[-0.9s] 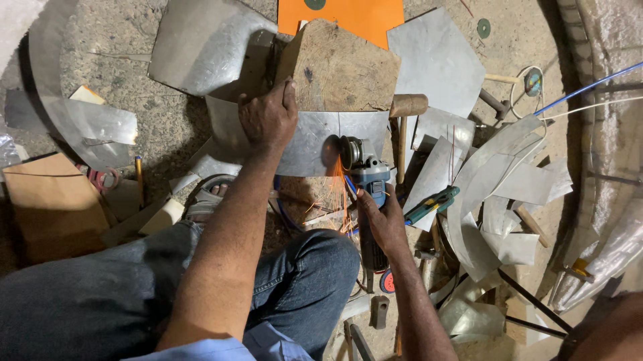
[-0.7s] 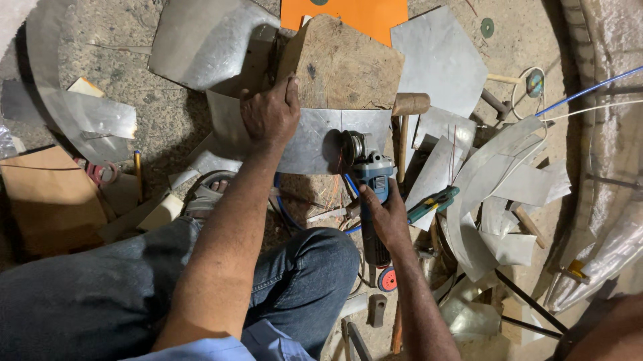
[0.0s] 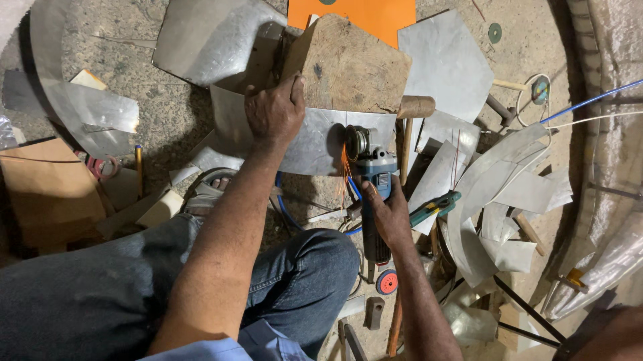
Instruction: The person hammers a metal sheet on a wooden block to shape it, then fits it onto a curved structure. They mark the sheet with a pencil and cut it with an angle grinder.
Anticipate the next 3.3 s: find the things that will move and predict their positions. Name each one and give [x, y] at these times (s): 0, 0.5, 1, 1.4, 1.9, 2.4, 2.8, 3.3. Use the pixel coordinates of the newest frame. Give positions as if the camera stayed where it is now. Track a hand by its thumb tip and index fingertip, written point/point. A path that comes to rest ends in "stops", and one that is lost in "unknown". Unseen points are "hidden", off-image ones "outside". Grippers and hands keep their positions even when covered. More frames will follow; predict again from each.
blue angle grinder: [376, 176] [378, 171] [379, 170] [378, 167] [379, 164] [380, 162] [379, 159] [380, 155]
right hand: [367, 185]/[388, 174] [368, 180]/[388, 171] [369, 179]/[387, 170] [369, 175]/[384, 168] [369, 173]/[388, 164] [370, 170]/[391, 163] [369, 168]/[383, 161] [370, 163]/[385, 155]

